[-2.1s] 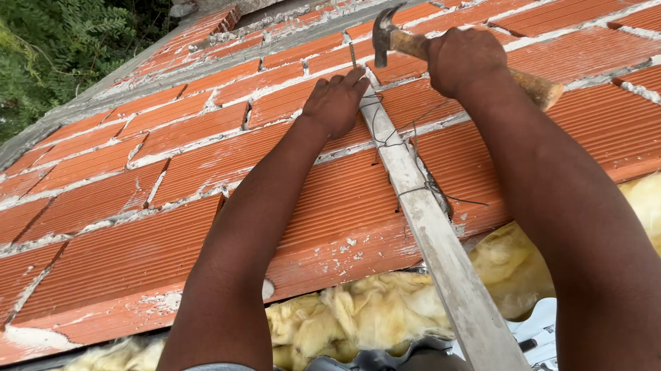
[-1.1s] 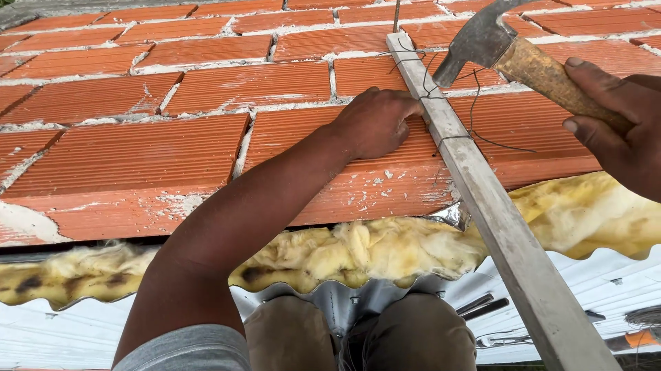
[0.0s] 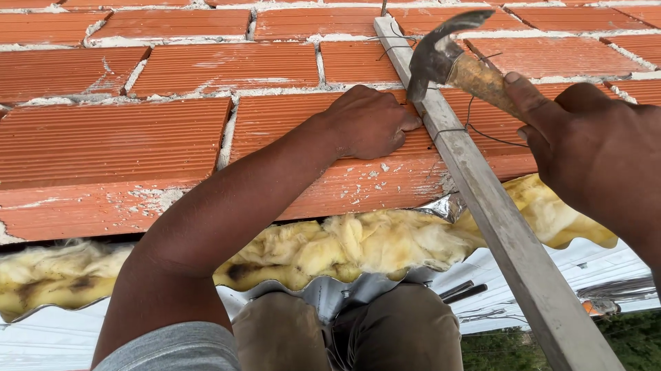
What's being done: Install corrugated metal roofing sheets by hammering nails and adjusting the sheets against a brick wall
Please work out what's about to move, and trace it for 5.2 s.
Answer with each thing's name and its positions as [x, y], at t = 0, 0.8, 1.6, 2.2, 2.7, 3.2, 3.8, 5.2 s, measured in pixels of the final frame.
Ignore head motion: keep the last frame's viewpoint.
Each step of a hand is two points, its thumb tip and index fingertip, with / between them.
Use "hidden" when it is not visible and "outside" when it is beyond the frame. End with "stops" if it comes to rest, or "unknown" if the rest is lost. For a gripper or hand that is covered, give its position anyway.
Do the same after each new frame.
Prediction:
claw hammer with wooden handle: [490, 85] [489, 102] [489, 104] [492, 93] [499, 87] [488, 100] [487, 97] [653, 285]
left hand: [396, 134]/[398, 134] [398, 133]/[392, 136] [397, 132]/[392, 138] [398, 134]/[390, 139] [399, 131]/[389, 139] [398, 131]/[389, 139] [400, 128]/[391, 137] [428, 114]/[446, 108]
right hand: [533, 134]/[517, 79] [530, 144]/[515, 94] [529, 145]/[514, 97] [531, 137]/[520, 88] [535, 138]/[525, 88] [531, 144]/[517, 96] [526, 143]/[515, 94] outside

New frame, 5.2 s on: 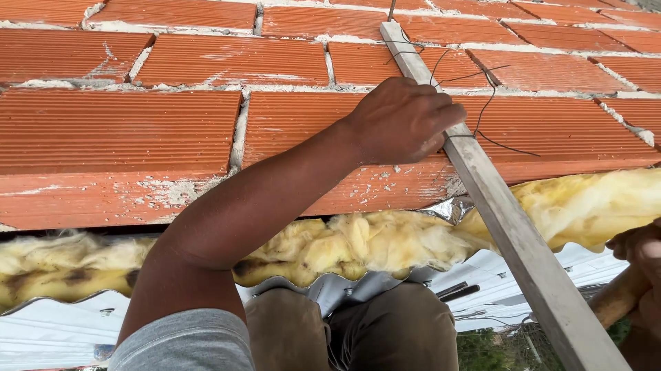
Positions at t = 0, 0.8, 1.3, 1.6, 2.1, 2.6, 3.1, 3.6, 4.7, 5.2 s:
claw hammer with wooden handle: [628, 290] [580, 299] [530, 303] [515, 284] [527, 311] [439, 312] [471, 156] [465, 152] stops
left hand: [436, 122]/[452, 118] [536, 141]/[523, 144] [234, 287]/[206, 236] [234, 287]/[215, 246] [218, 259]/[206, 240] [215, 276]/[210, 262] [201, 279]/[202, 269] [202, 281]/[201, 269] [201, 283]/[200, 272] [198, 289]/[199, 277]
right hand: [647, 256]/[650, 243] [554, 316]/[568, 317] [508, 295]/[511, 307] [490, 278]/[505, 287] [496, 312]/[508, 314] [448, 370]/[470, 314] [498, 206]/[481, 132] [493, 199]/[486, 135] [503, 200]/[493, 145] [499, 200]/[486, 137]

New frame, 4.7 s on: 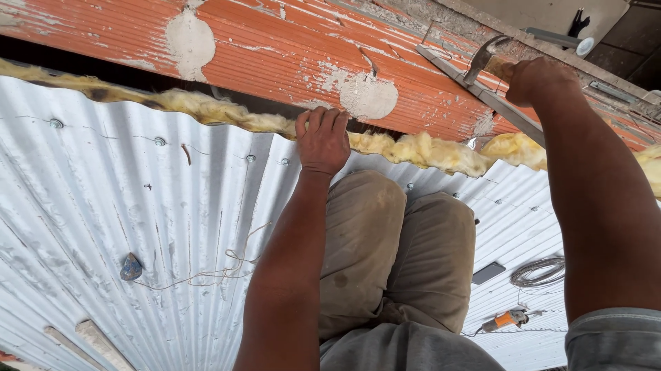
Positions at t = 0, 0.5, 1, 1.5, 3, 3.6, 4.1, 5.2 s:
claw hammer with wooden handle: [502, 69] [500, 73] [499, 75] [486, 144] [536, 272] [550, 211] [561, 191] [505, 53]
left hand: [340, 127]/[346, 115] [340, 128]/[347, 117] [339, 128]/[345, 117] [336, 128]/[348, 115] [437, 64]/[411, 53] [426, 64]/[411, 63] stops
right hand: [521, 88]/[512, 72] [518, 91]/[508, 69] [515, 91]/[514, 76] [483, 175]/[483, 166] [524, 282]/[521, 278] [536, 225]/[545, 216] [548, 204]/[559, 190] [506, 74]/[497, 73]

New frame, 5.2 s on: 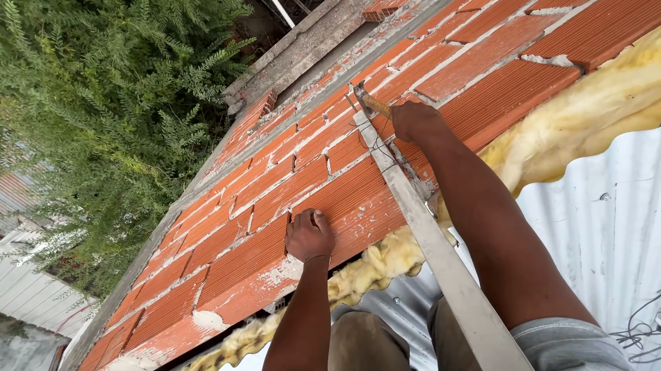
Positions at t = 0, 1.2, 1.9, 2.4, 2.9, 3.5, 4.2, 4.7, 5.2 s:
claw hammer with wooden handle: [385, 109] [391, 116] [388, 113] [388, 115] [390, 106] [389, 113] [458, 96] [618, 259] [561, 290]
right hand: [400, 126]/[401, 121] [403, 128]/[409, 128] [401, 126]/[407, 127] [401, 129]/[405, 126] [403, 123]/[408, 121] [402, 128]/[408, 128] [478, 145]/[473, 118] [541, 293]/[549, 291] [541, 276]/[555, 262]

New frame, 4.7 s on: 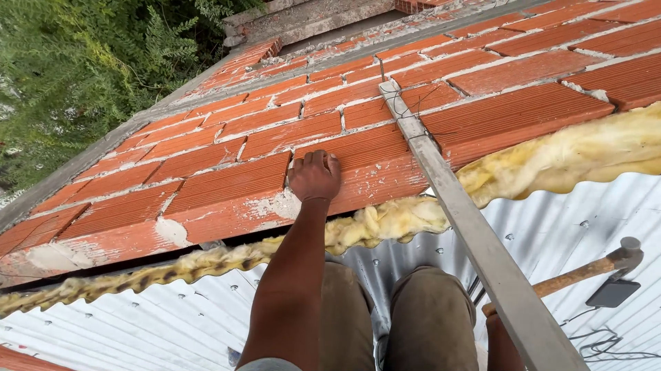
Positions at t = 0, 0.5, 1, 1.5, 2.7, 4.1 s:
claw hammer with wooden handle: [570, 277] [518, 290] [531, 295] [531, 295] [531, 295] hidden
left hand: [331, 157]/[324, 156] [331, 157]/[323, 156] [332, 157]/[323, 156] [333, 157]/[324, 155] [288, 271]/[269, 248] [222, 299]/[202, 324]
right hand: [503, 288]/[511, 287] [517, 270]/[532, 261] [485, 289]/[524, 265] [492, 288]/[511, 283] [369, 256]/[373, 235] [369, 256]/[378, 225]

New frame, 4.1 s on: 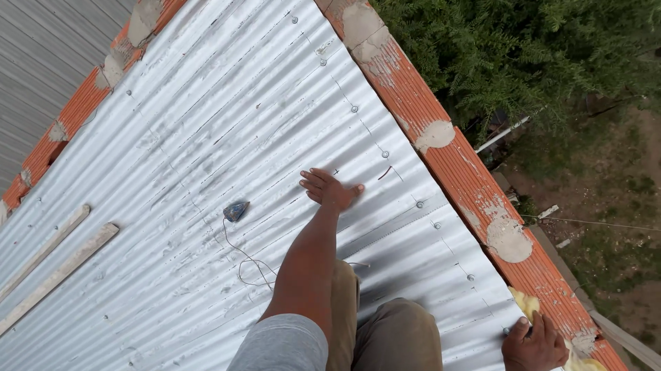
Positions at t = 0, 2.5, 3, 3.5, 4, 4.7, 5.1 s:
left hand: [364, 184]/[312, 167] [356, 182]/[312, 162] [355, 180]/[311, 160] [352, 175]/[311, 158] [349, 172]/[309, 157] [290, 132]/[264, 117] [227, 56]/[197, 58]

